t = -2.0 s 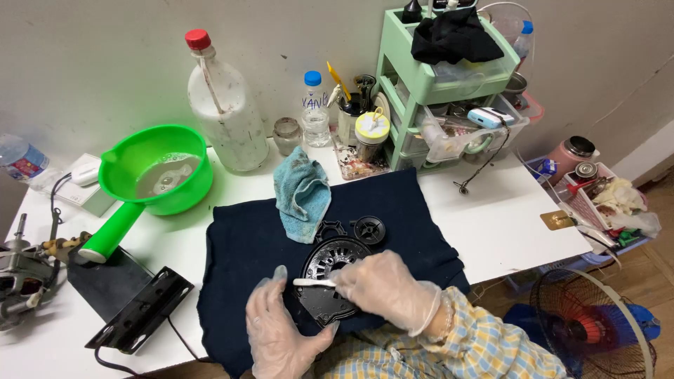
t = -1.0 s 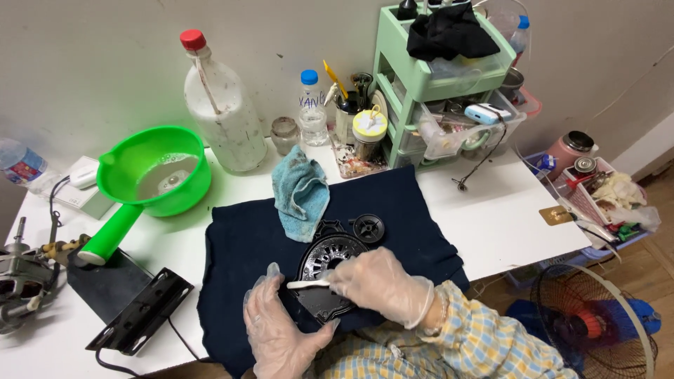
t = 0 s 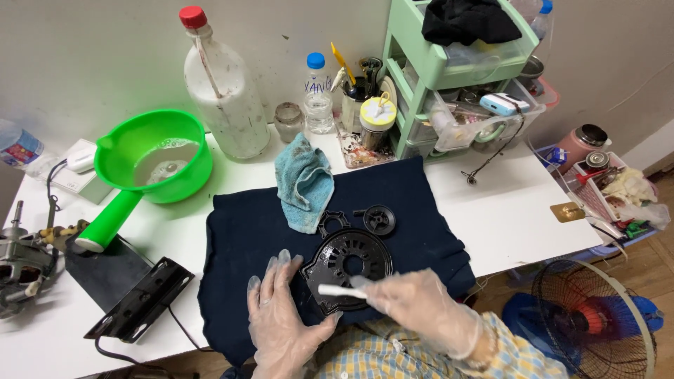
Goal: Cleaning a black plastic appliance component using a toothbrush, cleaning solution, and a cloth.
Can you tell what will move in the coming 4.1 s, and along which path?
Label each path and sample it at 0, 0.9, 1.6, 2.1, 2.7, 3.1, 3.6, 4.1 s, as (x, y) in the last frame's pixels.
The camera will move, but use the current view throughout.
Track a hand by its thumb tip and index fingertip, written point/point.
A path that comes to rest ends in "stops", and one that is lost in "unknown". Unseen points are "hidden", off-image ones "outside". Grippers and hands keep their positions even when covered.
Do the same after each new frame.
white toothbrush: (353, 293) (365, 301) (339, 306) (382, 290) (436, 272) (448, 263) (417, 297) (354, 311)
black vented plastic motor cover: (350, 270) (348, 265) (344, 265) (344, 267) (315, 281) (310, 286) (308, 291) (286, 284)
left hand: (336, 316)/(300, 261) (339, 305)/(298, 259) (335, 301)/(296, 260) (337, 309)/(293, 265) (346, 308)/(315, 247) (321, 332)/(280, 248) (319, 341)/(291, 256) (296, 336)/(263, 247)
right hand: (370, 299)/(366, 290) (376, 303)/(383, 304) (355, 304)/(346, 302) (400, 290)/(389, 302) (452, 288)/(442, 291) (462, 279)/(449, 283) (442, 338)/(414, 299) (366, 319)/(370, 310)

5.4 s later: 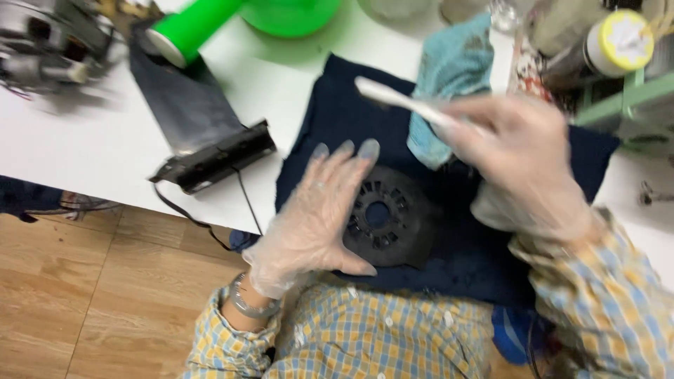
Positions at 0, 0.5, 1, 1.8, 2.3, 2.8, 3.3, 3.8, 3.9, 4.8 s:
white toothbrush: (423, 109) hidden hidden (464, 213) (452, 246) (461, 244) (460, 252) (438, 259) (434, 265) (445, 260)
black vented plastic motor cover: (385, 218) (375, 220) (387, 217) (410, 214) (408, 216) (412, 213) (408, 214) (403, 215) stops
left hand: (378, 276)/(368, 158) (373, 275)/(364, 157) (372, 280)/(371, 157) (395, 273)/(390, 156) (392, 272)/(391, 155) (396, 269)/(393, 153) (393, 272)/(389, 155) (388, 274)/(387, 156) stops

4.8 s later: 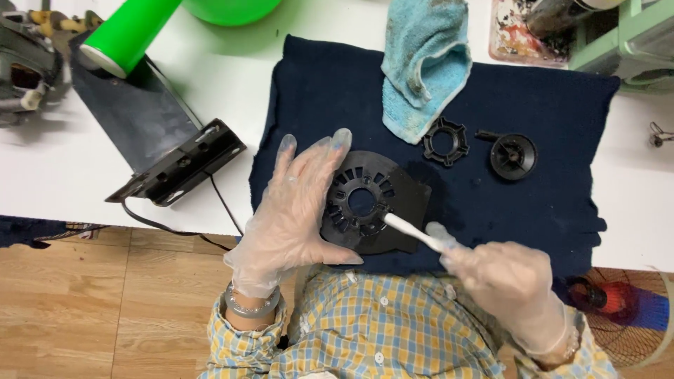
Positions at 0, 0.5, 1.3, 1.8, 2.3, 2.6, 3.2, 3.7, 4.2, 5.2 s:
white toothbrush: (431, 241) (458, 216) (421, 212) (419, 200) (470, 213) (496, 201) (496, 252) (476, 223) (479, 220) (460, 225)
black vented plastic motor cover: (371, 203) (372, 202) (374, 208) (373, 208) (414, 197) (415, 185) (401, 218) stops
left hand: (368, 267)/(341, 147) (367, 267)/(344, 145) (370, 267)/(345, 146) (368, 268)/(343, 148) (378, 236)/(361, 133) (417, 259)/(345, 152) (380, 287)/(380, 154) stops
right hand: (416, 257)/(466, 280) (449, 244)/(484, 263) (442, 227)/(444, 227) (432, 216)/(439, 215) (487, 234)/(498, 223) (510, 217)/(518, 217) (503, 283)/(512, 270) (490, 255)/(490, 245) (491, 252)/(491, 243) (473, 250)/(477, 255)

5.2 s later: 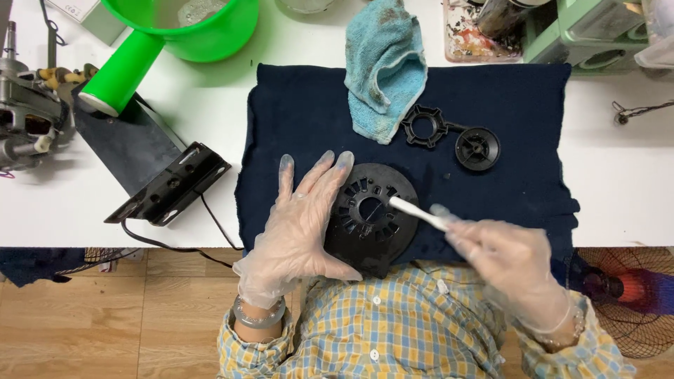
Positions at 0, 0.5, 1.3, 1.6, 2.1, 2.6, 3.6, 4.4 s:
white toothbrush: (434, 220) (436, 226) (432, 228) (434, 213) (436, 196) (435, 194) (418, 189) (422, 197)
right hand: (448, 242)/(454, 248) (450, 249)/(457, 255) (459, 234)/(457, 236) (451, 231)/(454, 226) (452, 209)/(452, 201) (450, 210)/(450, 202) (434, 205)/(436, 200) (440, 217)/(442, 208)

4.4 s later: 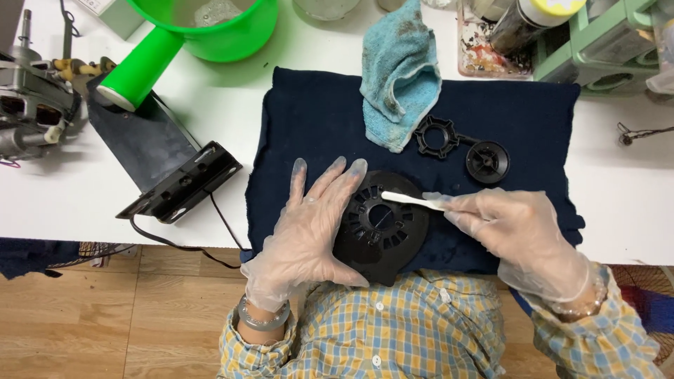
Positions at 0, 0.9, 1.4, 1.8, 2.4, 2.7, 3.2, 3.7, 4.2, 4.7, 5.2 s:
white toothbrush: (430, 203) (429, 213) (400, 228) (409, 234) (399, 231) (377, 235) (379, 217) (375, 207) (374, 203) (370, 226) (399, 196)
left hand: (370, 288)/(359, 171) (369, 288)/(358, 169) (369, 288)/(355, 168) (368, 292)/(352, 165) (369, 292)/(347, 167) (371, 292)/(328, 160) (373, 291)/(322, 161) (372, 291)/(322, 165) (373, 290)/(323, 163) stops
right hand: (447, 224)/(449, 215) (444, 228)/(443, 220) (419, 245)/(421, 243) (427, 257)/(426, 252) (418, 244)/(416, 237) (400, 236)/(401, 244) (396, 225)/(393, 224) (383, 223)/(387, 220) (386, 219)/(386, 215) (385, 232)/(388, 234) (398, 217)/(412, 222)

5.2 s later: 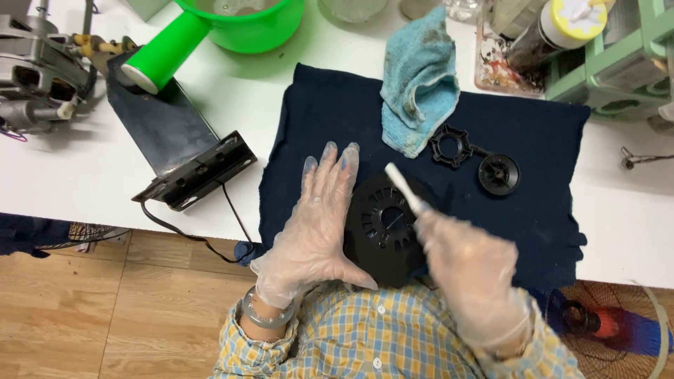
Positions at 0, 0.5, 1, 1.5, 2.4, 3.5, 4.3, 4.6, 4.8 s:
white toothbrush: (414, 201) (389, 228) (414, 228) (446, 209) (445, 236) (429, 228) (430, 232) (408, 251) (430, 262)
left hand: (384, 293)/(351, 159) (383, 293)/(352, 157) (382, 290)/(360, 159) (384, 292)/(362, 161) stops
right hand: (412, 222)/(425, 227) (403, 239)/(413, 238) (418, 251)/(438, 266) (462, 231)/(463, 220) (455, 254)/(474, 260) (446, 248)/(450, 246) (452, 252)/(454, 257) (425, 268)/(422, 261) (445, 284)/(445, 276)

